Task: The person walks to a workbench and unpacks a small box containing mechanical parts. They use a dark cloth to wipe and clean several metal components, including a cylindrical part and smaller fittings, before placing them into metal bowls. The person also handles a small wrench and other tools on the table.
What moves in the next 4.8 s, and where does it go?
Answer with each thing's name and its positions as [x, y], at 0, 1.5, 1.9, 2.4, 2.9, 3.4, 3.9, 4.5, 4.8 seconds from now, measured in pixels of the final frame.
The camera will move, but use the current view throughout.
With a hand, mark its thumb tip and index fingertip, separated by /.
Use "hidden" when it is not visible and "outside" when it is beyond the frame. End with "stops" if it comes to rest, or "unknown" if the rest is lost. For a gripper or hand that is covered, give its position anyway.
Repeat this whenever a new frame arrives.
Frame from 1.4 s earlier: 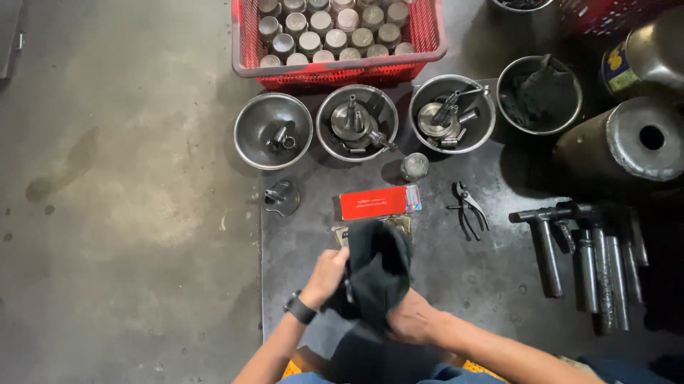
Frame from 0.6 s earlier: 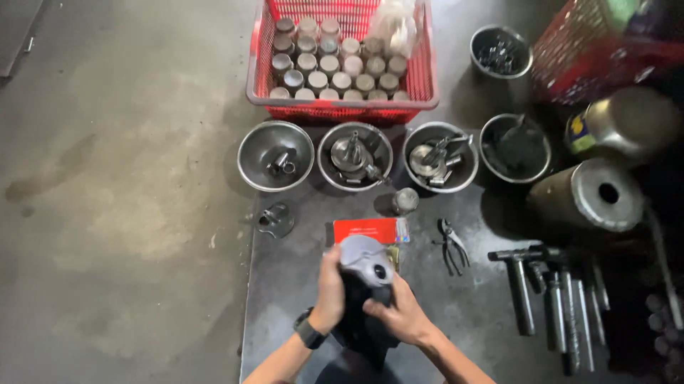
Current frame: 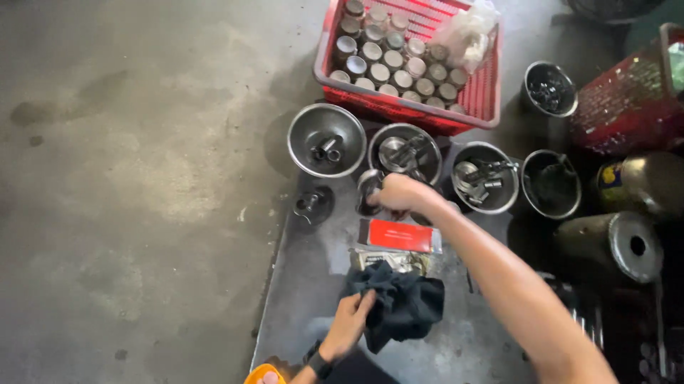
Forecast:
dark cloth: [398, 304] [520, 186] [582, 183] [565, 188] stops
steel crankshaft half: [370, 192] [355, 201] stops
small red box: [402, 237] [402, 237] [402, 237] [402, 237] [395, 207] [403, 228] [375, 237] stops
printed foil packet: [393, 262] [393, 262] [393, 262] [394, 265] [397, 267] [388, 269] [402, 270] [423, 267] [416, 271]
left hand: [372, 295]/[371, 312] [553, 214]/[538, 186] [509, 261]/[499, 223] [396, 272]/[385, 257] [397, 260]/[379, 219] [381, 291]/[382, 258] [414, 300]/[400, 261] [437, 257]/[440, 253] [421, 247]/[427, 247]
right hand: [368, 202]/[384, 208] [552, 244]/[525, 225] [596, 177]/[622, 166] [450, 237]/[462, 237] [427, 218]/[431, 220] [423, 249]/[443, 234] [425, 260]/[421, 254] [476, 225]/[456, 237] [467, 233]/[449, 248]

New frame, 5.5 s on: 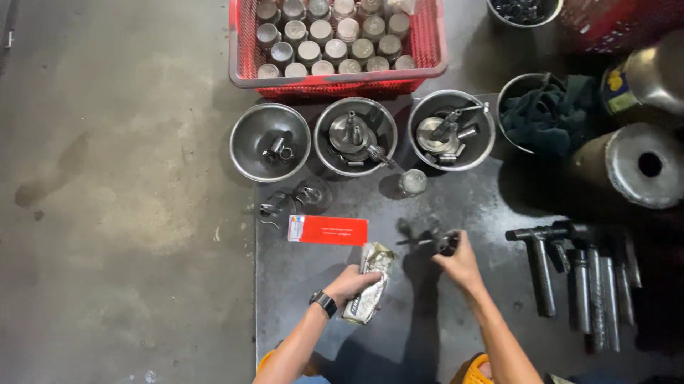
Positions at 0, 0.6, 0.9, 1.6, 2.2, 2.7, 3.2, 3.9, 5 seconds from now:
printed foil packet: [369, 283] [380, 301] [366, 280] [387, 295] [391, 269] [394, 280] [412, 278] [396, 214] [405, 207]
slip-joint pliers: [449, 244] [454, 236] [457, 232] [389, 231] [472, 238] stops
thin metal blade: [419, 240] [402, 243] hidden hidden [472, 231] stops
orange wrapping paper: hidden hidden hidden hidden hidden hidden [412, 258] [361, 228] [367, 245]
left hand: [380, 274]/[380, 282] [390, 288]/[389, 296] [374, 272]/[375, 267] [397, 294]/[392, 295] [386, 267]/[386, 252] [386, 285]/[398, 265] [365, 295]/[370, 261] [382, 241]/[371, 213] [345, 229]/[370, 224]
right hand: [434, 253]/[446, 236] [410, 250]/[413, 240] [464, 245]/[469, 230] [396, 243]/[402, 233] [392, 263]/[391, 245] [413, 236]/[398, 244] [416, 238]/[407, 236] [402, 213]/[394, 199] [386, 236]/[374, 219]

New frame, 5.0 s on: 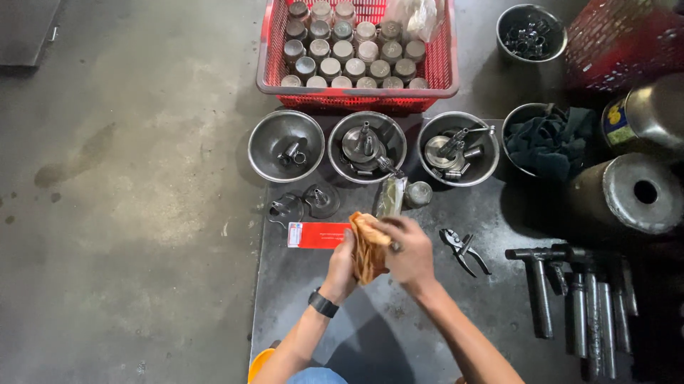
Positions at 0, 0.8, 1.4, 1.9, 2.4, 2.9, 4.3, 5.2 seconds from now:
orange wrapping paper: [368, 246] [385, 227] [379, 234] [373, 230] [385, 253] [391, 261] [411, 290] [411, 290]
small clear plastic bag: hidden [403, 251] [392, 257] [387, 250] [403, 266] [416, 274] [404, 271] [393, 275]
copper-coloured connecting rod: hidden hidden hidden [379, 228] [402, 257] [410, 259] hidden [416, 287]
steel crank pin: hidden [395, 255] [382, 266] [376, 254] hidden hidden [388, 274] [374, 276]
copper needle bearing: hidden hidden hidden [388, 258] hidden hidden [409, 264] hidden
left hand: [348, 231]/[372, 229] [341, 233]/[365, 228] [356, 247]/[370, 230] [358, 242]/[365, 229] [383, 264]/[383, 255] [387, 264]/[389, 255] [371, 247]/[382, 239] [370, 253]/[388, 242]
right hand: [387, 238]/[377, 220] [407, 232]/[400, 229] [381, 253]/[386, 236] [427, 240]/[438, 241] [392, 276]/[411, 273] [406, 277]/[411, 264] [420, 228]/[405, 243] [397, 246]/[398, 237]

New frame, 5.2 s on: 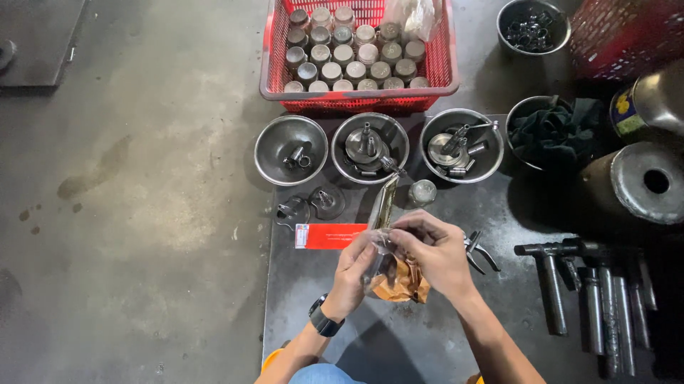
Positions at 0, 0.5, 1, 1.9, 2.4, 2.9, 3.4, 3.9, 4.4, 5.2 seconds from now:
small clear plastic bag: [381, 256] [376, 256] [371, 261] [403, 238] [410, 238] [397, 274] [420, 282] stops
copper-coloured connecting rod: [411, 275] [411, 275] [411, 275] [411, 275] [411, 275] [414, 261] [431, 255] [386, 273] [367, 255] [390, 261]
steel crank pin: [374, 267] hidden hidden [388, 232] [439, 230] hidden hidden hidden [448, 247] [424, 253]
copper needle bearing: hidden hidden hidden hidden hidden hidden hidden [398, 254] [375, 235] [407, 249]
left hand: [370, 244]/[387, 233] [386, 248]/[387, 241] [381, 245]/[384, 249] [397, 234]/[389, 213] [371, 248]/[377, 228] [389, 282]/[382, 283] [408, 256]/[398, 229] [389, 245]/[397, 242] [375, 242]/[376, 226] [405, 258]/[408, 231]
right hand: [394, 237]/[396, 228] [398, 239]/[395, 239] [390, 249]/[394, 245] [383, 251]/[381, 235] [447, 219]/[439, 211] [411, 264]/[414, 256] [432, 250]/[428, 243] [399, 262]/[399, 255] [443, 255]/[450, 236] [420, 266]/[420, 239]

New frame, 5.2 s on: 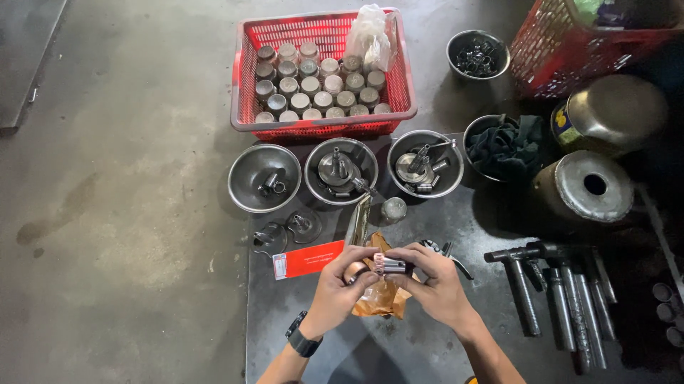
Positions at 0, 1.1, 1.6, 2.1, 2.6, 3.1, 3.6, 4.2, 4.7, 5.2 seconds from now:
copper-coloured connecting rod: [357, 274] [360, 272] [367, 269] [386, 270] [387, 276] [387, 272] [382, 267] [402, 237] [400, 283] [381, 271]
steel crank pin: [394, 266] [377, 267] [381, 261] [397, 270] [399, 269] [395, 263] hidden hidden hidden hidden
left hand: [376, 272]/[378, 246] [354, 262]/[358, 240] [364, 257]/[364, 237] [385, 273]/[386, 257] [387, 281]/[386, 262] [390, 276]/[383, 265] [385, 275]/[380, 252] [391, 274]/[394, 225] [376, 284]/[373, 232] [368, 255]/[363, 214]
right hand: [392, 278]/[390, 253] [372, 277]/[374, 257] [376, 272]/[375, 255] [403, 235]/[386, 247] [404, 246]/[390, 254] [412, 230]/[395, 248] [398, 233]/[384, 248] [395, 254]/[399, 250] [415, 237]/[404, 259] [399, 254]/[398, 275]

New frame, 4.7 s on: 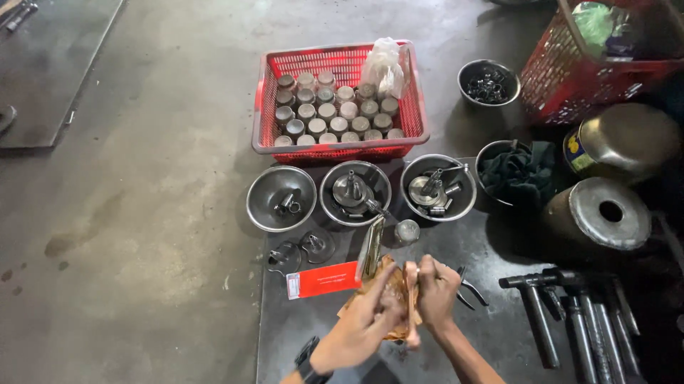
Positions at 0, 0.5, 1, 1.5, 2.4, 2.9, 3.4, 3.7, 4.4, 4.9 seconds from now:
copper-coloured connecting rod: [411, 305] [398, 289] [396, 259] [398, 309] [373, 311] [396, 299] [394, 304] [389, 303] stops
copper needle bearing: hidden hidden hidden hidden [380, 300] [269, 206] [285, 213] [292, 216] [303, 214] [296, 207]
left hand: [387, 306]/[384, 253] [380, 276]/[375, 236] [362, 273]/[368, 231] [384, 285]/[397, 286] [370, 298]/[380, 316] [269, 203]/[273, 196] [295, 215]/[286, 215] [289, 221]/[288, 221] [296, 222]/[294, 194] [301, 209]/[297, 209]
right hand: [426, 260]/[415, 282] [409, 276]/[409, 297] [396, 266]/[409, 280] [411, 260]/[403, 282] [385, 300]/[379, 293] [392, 282]/[387, 282] [389, 287]/[386, 289] [383, 286]/[381, 288] [381, 287]/[379, 289] [382, 293]/[379, 292]

